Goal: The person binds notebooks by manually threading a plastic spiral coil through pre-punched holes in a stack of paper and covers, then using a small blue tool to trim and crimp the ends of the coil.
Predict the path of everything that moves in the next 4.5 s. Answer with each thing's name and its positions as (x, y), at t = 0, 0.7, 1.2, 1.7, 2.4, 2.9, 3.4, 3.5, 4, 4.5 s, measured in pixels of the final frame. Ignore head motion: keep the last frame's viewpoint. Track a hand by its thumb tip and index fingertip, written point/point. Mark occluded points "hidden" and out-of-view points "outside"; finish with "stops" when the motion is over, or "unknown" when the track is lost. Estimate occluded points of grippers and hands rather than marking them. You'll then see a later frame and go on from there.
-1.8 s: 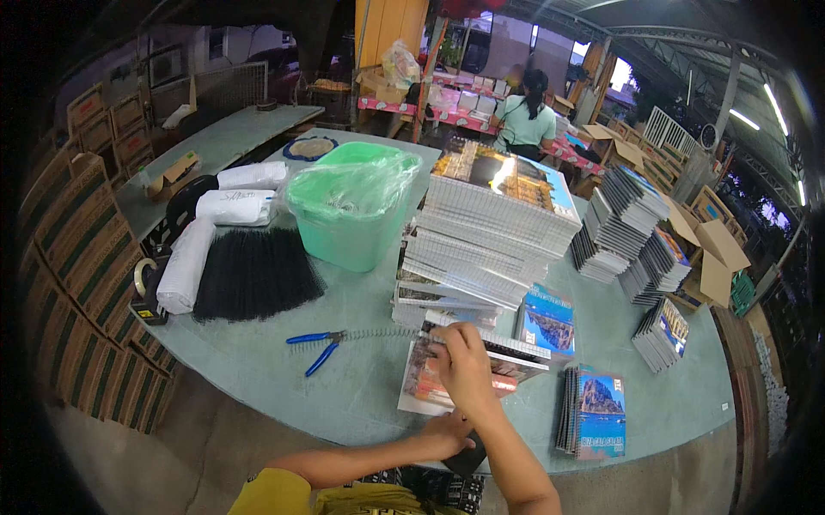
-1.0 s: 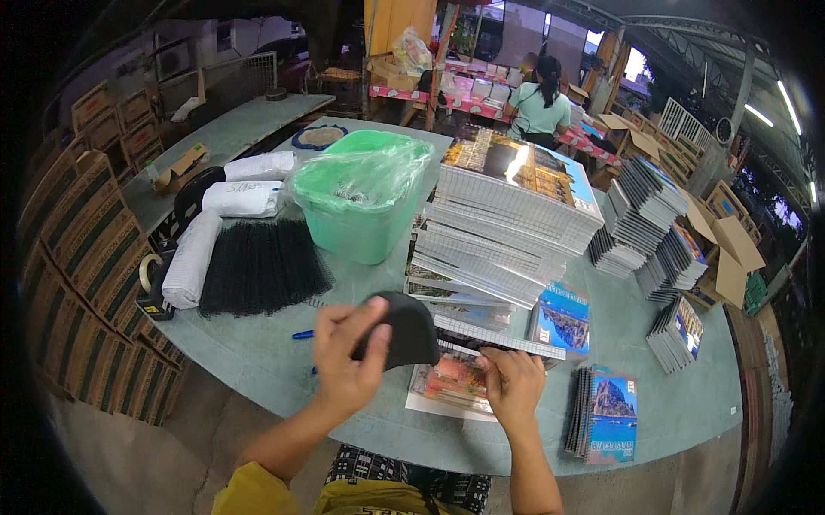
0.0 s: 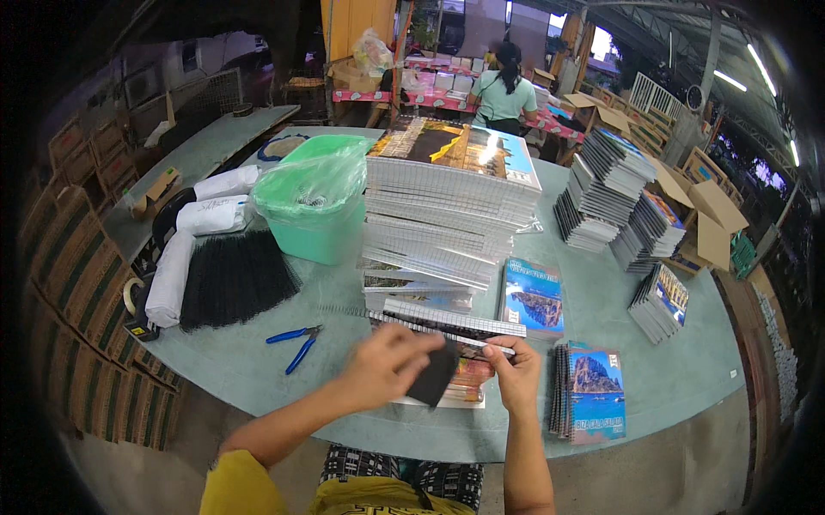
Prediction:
black rubber pad: (433, 372) (448, 349) (465, 404) (431, 432) stops
blue-handled cutters: (299, 342) (299, 342) (299, 342) (299, 342) (299, 342) (306, 340) (349, 356) (349, 352) (348, 347) (346, 337)
notebook with blue and sepia covers: (462, 349) (474, 344) (433, 341) (462, 357) (420, 332) (435, 341) (435, 352) (434, 350) (439, 347) (443, 347)
black spiral coil: (380, 318) (383, 308) (410, 323) (395, 339) (415, 323) (430, 326) (428, 343) (426, 342) (434, 339) (441, 342)
left hand: (418, 357)/(432, 331) (428, 341)/(438, 317) (458, 386)/(470, 364) (440, 359)/(445, 341) (498, 364)/(503, 350) (299, 360)/(299, 336) (357, 376)/(364, 359) (361, 369)/(367, 354) (359, 361)/(360, 357) (354, 354)/(351, 341)
right hand: (486, 346)/(487, 342) (494, 341)/(480, 338) (494, 345)/(476, 344) (476, 360)/(478, 346) (482, 361)/(478, 353) (503, 352)/(499, 338) (378, 333)/(364, 312) (377, 335)/(358, 316) (380, 331)/(357, 316) (379, 327)/(378, 312)

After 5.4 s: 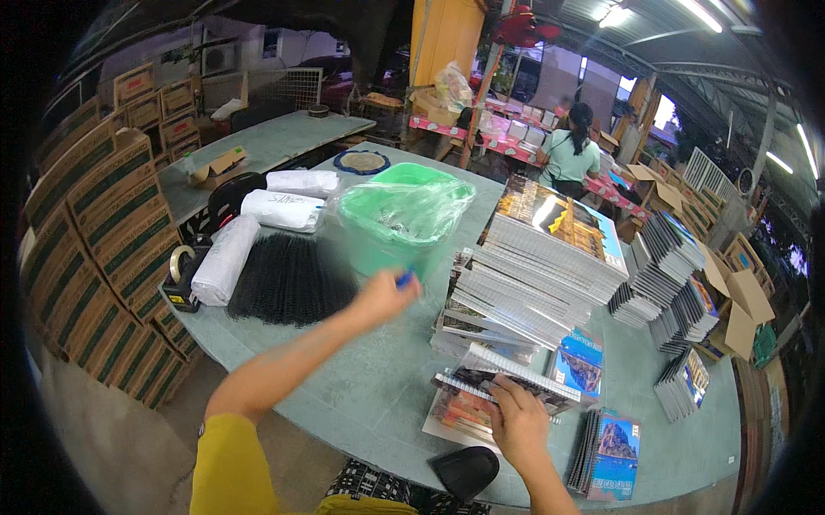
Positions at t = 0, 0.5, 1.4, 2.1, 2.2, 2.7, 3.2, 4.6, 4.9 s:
blue-handled cutters: (405, 278) (379, 345) (370, 350) (390, 357) stops
notebook with blue and sepia covers: (487, 397) (492, 399) (609, 456) (619, 445) stops
notebook with blue and sepia covers: (516, 380) (516, 380) (516, 380) (516, 380) (516, 380) (508, 385) (527, 398) (537, 400) (535, 400)
black spiral coil: (485, 395) (485, 395) (591, 453) (601, 445) stops
black spiral coil: hidden hidden hidden hidden hidden hidden (261, 276) (444, 363) (396, 368)
left hand: (418, 286)/(413, 284) (379, 355)/(373, 332) (373, 355)/(362, 331) (516, 283)/(521, 232) (345, 236)/(337, 211) (257, 288)/(246, 291) (264, 292)/(253, 290) (455, 370)/(452, 359) (451, 368)/(452, 356)
right hand: (485, 407)/(490, 391) (500, 405)/(503, 392) (636, 461)/(643, 454) (595, 501)/(614, 472) (598, 489)/(631, 458) (577, 377)/(565, 378) (473, 391)/(473, 369) (469, 372)/(472, 358) (464, 373)/(467, 361)

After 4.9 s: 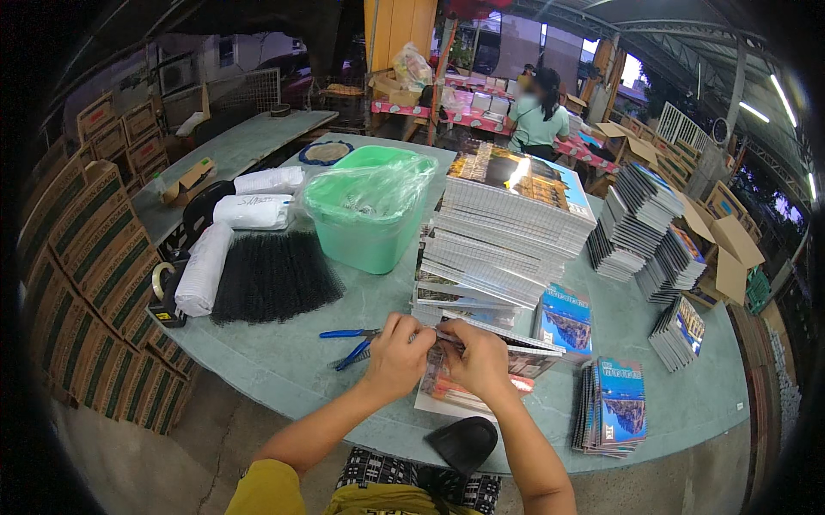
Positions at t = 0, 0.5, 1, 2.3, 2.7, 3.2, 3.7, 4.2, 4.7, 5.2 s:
black rubber pad: (464, 443) (464, 443) (464, 443) (424, 327) (455, 391) (480, 392) (504, 378) (470, 439) stops
notebook with blue and sepia covers: (513, 362) (507, 359) (511, 354) (482, 344) (485, 346) (495, 345) (514, 350) (483, 356) (476, 347) (474, 345)
black spiral coil: (374, 348) (393, 329) (408, 325) hidden (427, 316) (450, 317) (462, 323) (465, 343) (466, 339) (469, 336)
left hand: (429, 341)/(428, 328) (404, 330)/(402, 325) (412, 339)/(408, 326) (435, 349)/(445, 327) (447, 369)/(461, 349) (474, 357)/(483, 337) (493, 369)/(511, 350) (482, 411)/(493, 394) (533, 383)/(539, 371) (518, 388)/(528, 372)
right hand: (442, 344)/(444, 331) (431, 335)/(441, 326) (433, 337)/(441, 326) (488, 359)/(487, 349) (514, 365)/(519, 351) (528, 362)/(526, 354) (553, 359)/(520, 355) (515, 367)/(514, 357) (521, 378)/(517, 367) (530, 375)/(532, 359)

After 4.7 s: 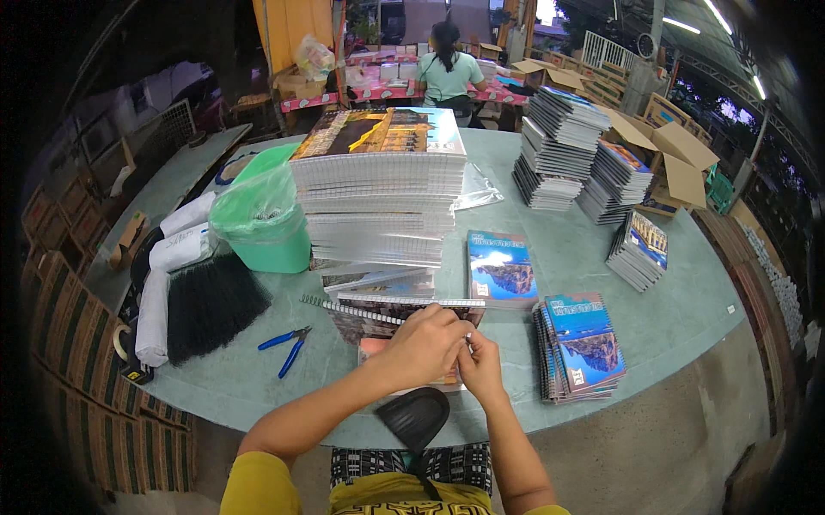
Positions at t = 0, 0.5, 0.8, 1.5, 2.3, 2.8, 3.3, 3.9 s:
blue-handled cutters: (290, 345) (290, 345) (293, 345) (326, 328) (324, 330) (323, 341) (242, 217) (273, 350)
notebook with blue and sepia covers: (384, 324) (383, 323) (400, 320) (409, 320) (411, 327) (414, 327) (408, 338) (517, 276)
black spiral coil: (380, 317) (381, 313) (392, 304) (400, 304) (404, 315) (409, 319) (403, 339) (566, 262)
left hand: (461, 347)/(465, 333) (444, 356)/(447, 337) (289, 365)/(287, 334) (325, 348)/(330, 342) (324, 343)/(320, 332) (327, 348)/(322, 345) (252, 219)/(246, 215) (280, 354)/(270, 339)
right hand: (457, 342)/(449, 331) (462, 338)/(459, 320) (381, 323)/(384, 305) (345, 312)/(326, 297) (339, 319)/(329, 305) (341, 319)/(343, 308) (408, 347)/(407, 334) (554, 303)/(561, 279)

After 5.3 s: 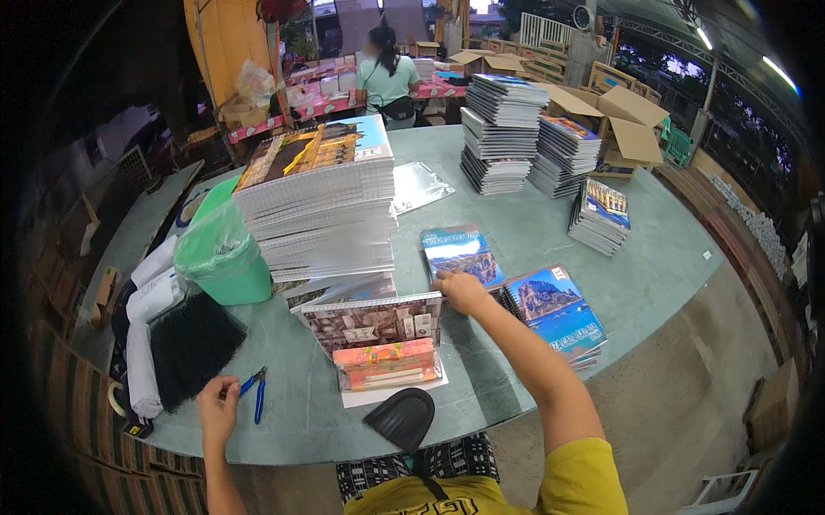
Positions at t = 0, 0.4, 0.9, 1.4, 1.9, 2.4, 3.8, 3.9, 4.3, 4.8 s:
notebook with sepia back cover: (374, 324) (374, 324) (374, 324) (374, 324) (374, 324) (374, 324) (374, 324) (374, 324) (374, 324) (391, 342)
small batch of unbound notebooks: (462, 257) (462, 256) (461, 255) (460, 258) (495, 198) (376, 305) (369, 317) (370, 318) (348, 314) (348, 314)
black spiral coil: hidden hidden hidden hidden hidden hidden hidden (178, 358) (153, 340) (254, 406)
left hand: (232, 385)/(232, 384) (231, 397)/(231, 395) (242, 395)/(241, 391) (253, 395)/(252, 390) (321, 373)/(316, 352) (385, 306)/(385, 273) (189, 357)/(185, 365) (195, 365)/(190, 376) (170, 363)/(172, 367) (248, 362)/(255, 355)
right hand: (451, 293)/(436, 288) (451, 292)/(437, 287) (452, 292)/(439, 289) (456, 292)/(439, 288) (550, 222)/(552, 190) (493, 355)/(533, 311) (442, 275)/(439, 284) (448, 271)/(442, 286) (386, 320)/(383, 296) (352, 368)/(340, 353)

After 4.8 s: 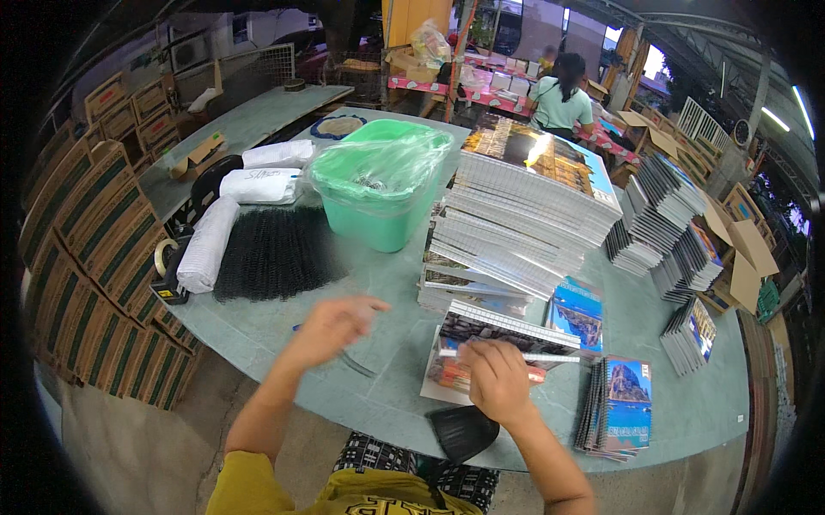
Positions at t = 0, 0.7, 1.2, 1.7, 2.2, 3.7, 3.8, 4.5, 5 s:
black rubber pad: (464, 433) (464, 433) (464, 433) (464, 433) (464, 433) (464, 369) (462, 373) (513, 373) (542, 332)
notebook with sepia back cover: (505, 359) (516, 362) (518, 357) (521, 353) (524, 350) (483, 343) (484, 342) (517, 355) (526, 354)
black spiral coil: (343, 354) (359, 366) (398, 329) (374, 325) (383, 314) (428, 309) (413, 313) (444, 310) (398, 309)
left hand: (366, 310)/(372, 306) (434, 336)/(432, 326) (413, 332)/(413, 311) (428, 325)/(427, 309) (434, 319)/(432, 309) (447, 344)/(464, 325) (450, 348)/(467, 330) (495, 360)/(515, 340) (516, 339)/(549, 314)
right hand: (463, 367)/(464, 348) (453, 341)/(455, 330) (444, 330)/(457, 317) (450, 333)/(458, 319) (451, 325)/(459, 314) (503, 349)/(506, 345) (504, 349)/(508, 344) (539, 358)/(539, 352) (544, 356)/(542, 351)

